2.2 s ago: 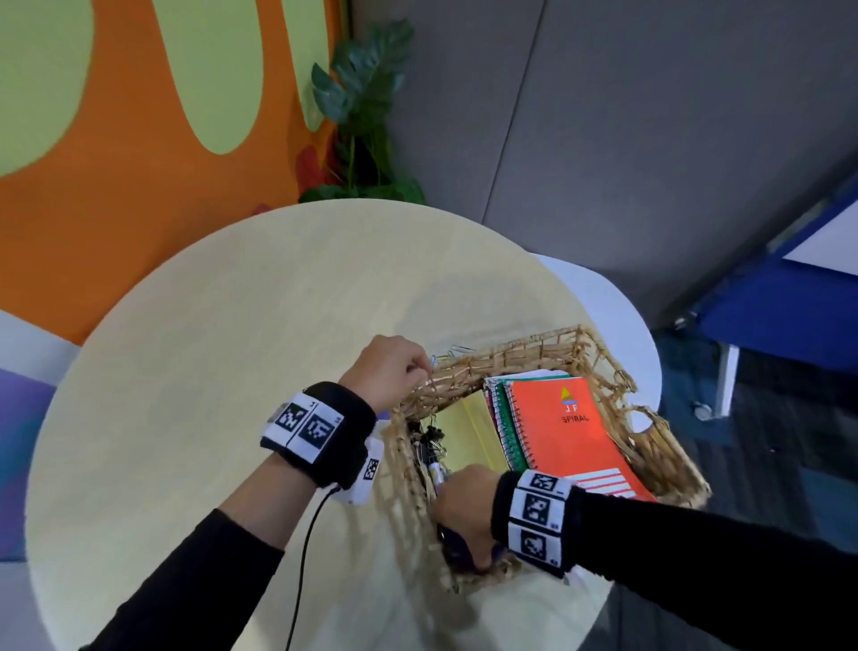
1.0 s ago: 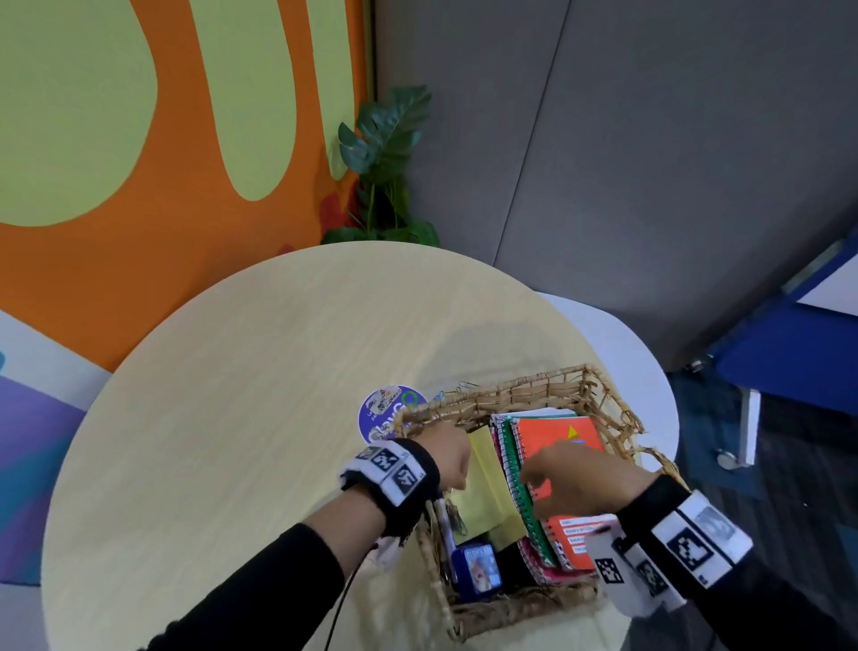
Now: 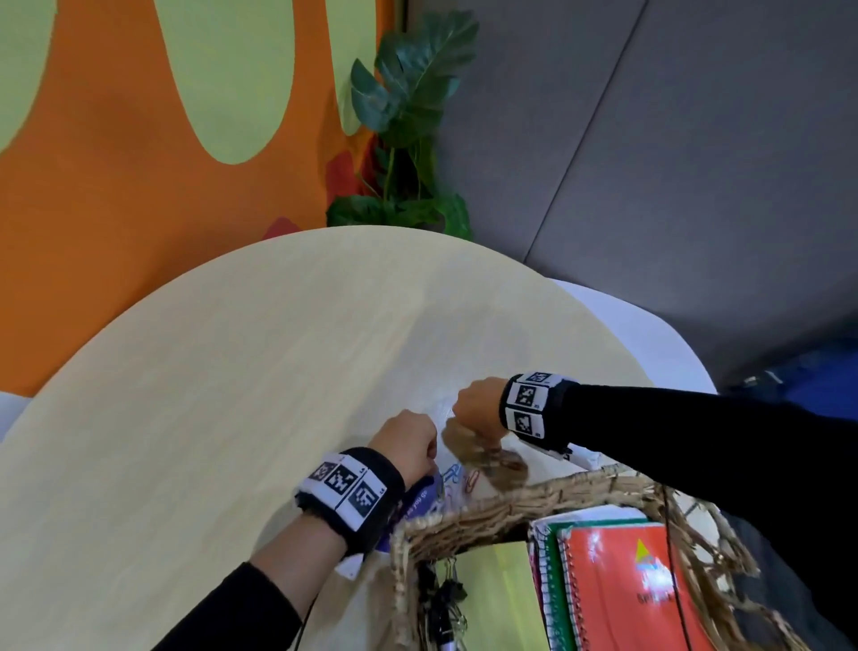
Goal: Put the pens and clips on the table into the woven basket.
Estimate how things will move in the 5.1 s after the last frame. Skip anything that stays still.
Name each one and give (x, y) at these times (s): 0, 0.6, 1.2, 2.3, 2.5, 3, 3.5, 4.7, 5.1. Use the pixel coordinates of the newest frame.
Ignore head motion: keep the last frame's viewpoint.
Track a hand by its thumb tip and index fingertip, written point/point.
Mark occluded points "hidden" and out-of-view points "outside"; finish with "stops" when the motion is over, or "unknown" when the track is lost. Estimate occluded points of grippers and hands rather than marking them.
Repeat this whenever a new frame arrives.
left hand: (429, 466)/(428, 457) (465, 455)/(466, 451) (506, 457)/(497, 458) (444, 604)/(451, 604) outside/(452, 648) outside (422, 445)/(425, 443) (427, 474)/(416, 476) (406, 462)/(409, 470)
right hand: (490, 432)/(488, 422) (492, 433)/(497, 421) (525, 368)/(529, 362) outside outside/(493, 624) outside (523, 402)/(515, 402) (465, 424)/(473, 423) (497, 402)/(503, 406)

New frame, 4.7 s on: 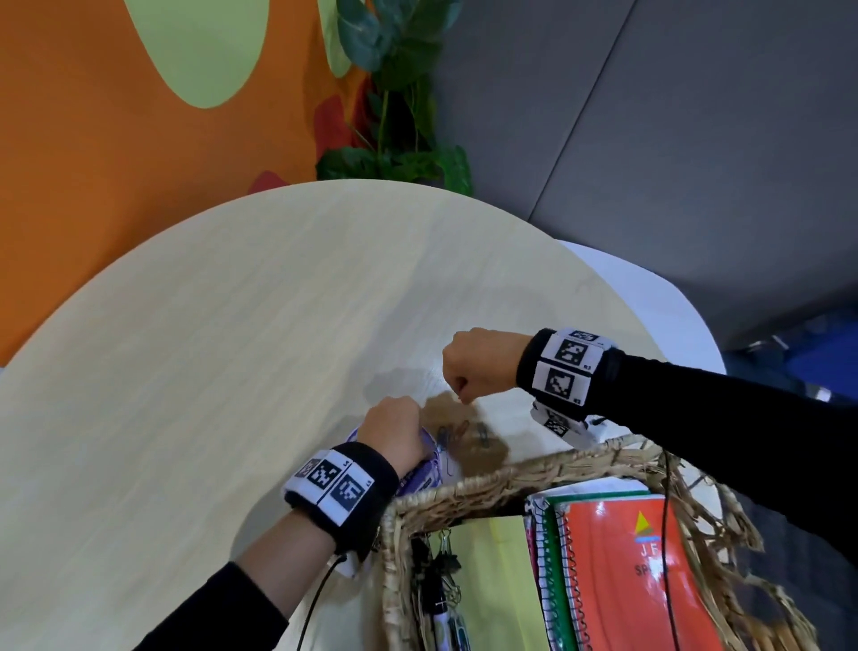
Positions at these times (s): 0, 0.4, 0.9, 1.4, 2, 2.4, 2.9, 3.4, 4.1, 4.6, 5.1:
left hand: (423, 446)/(411, 449) (400, 434)/(404, 442) (387, 406)/(395, 407) (411, 619)/(422, 593) outside (410, 457)/(418, 447) (398, 450)/(399, 447) (406, 450)/(403, 445) (379, 447)/(374, 453) (373, 457)/(379, 441) (452, 644)/(456, 602)
right hand: (462, 396)/(471, 394) (497, 375)/(503, 378) (498, 645)/(487, 643) (484, 637)/(489, 622) outside (597, 469)/(584, 452) (449, 386)/(438, 390) (448, 431)/(446, 440) (453, 452)/(457, 449) (472, 568)/(469, 571) outside

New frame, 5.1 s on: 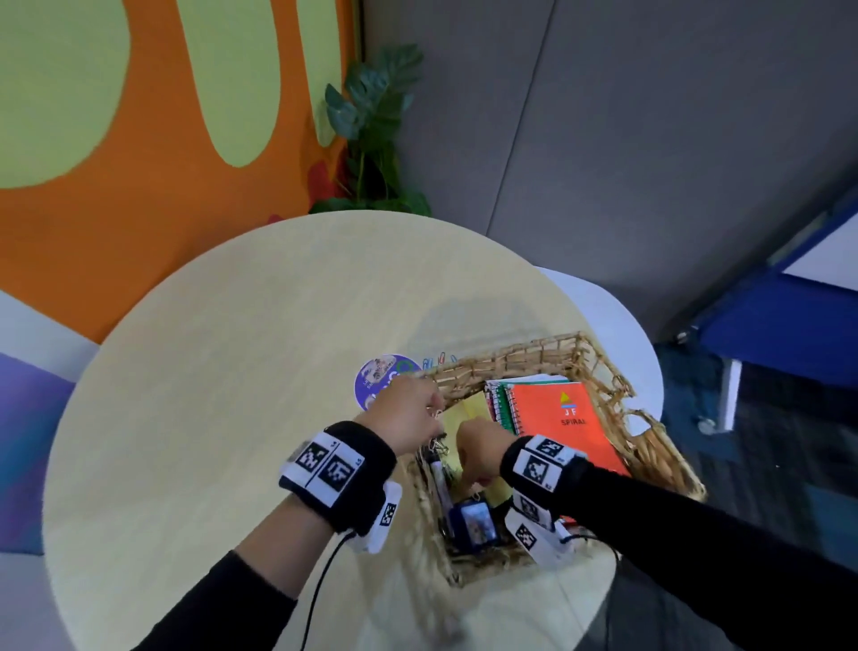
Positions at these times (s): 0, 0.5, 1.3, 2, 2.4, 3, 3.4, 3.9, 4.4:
blue paper clip: (454, 359) (454, 359) (454, 359) (455, 344) (455, 335) (468, 403) hidden hidden hidden
left hand: (441, 424)/(442, 410) (467, 476)/(462, 465) (407, 336)/(407, 340) (429, 368)/(422, 353) (429, 367)/(424, 353) (411, 339)/(408, 335) (426, 412)/(424, 408) (455, 448)/(457, 456) (452, 385)/(449, 389)
right hand: (466, 482)/(477, 474) (521, 455)/(523, 451) (450, 265)/(444, 273) (453, 361)/(441, 368) (452, 330)/(451, 337) (479, 395)/(474, 401) (466, 468)/(467, 468) (524, 455)/(511, 452) (527, 392)/(520, 390)

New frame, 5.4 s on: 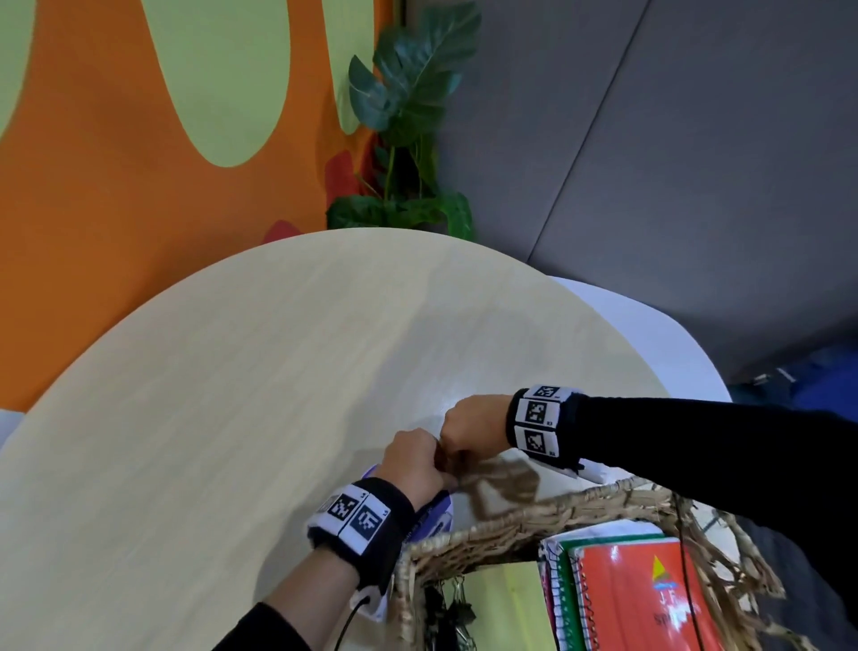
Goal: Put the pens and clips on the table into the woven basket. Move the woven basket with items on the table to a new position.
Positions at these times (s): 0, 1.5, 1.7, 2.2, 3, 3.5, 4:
woven basket: (583, 597) (583, 597) (583, 597) (583, 597) (564, 589) (266, 431) (172, 402)
left hand: (461, 484)/(443, 471) outside outside outside/(514, 585) outside outside outside
right hand: (461, 452)/(467, 450) outside outside outside outside (471, 440)/(458, 463) (276, 304)/(278, 304)

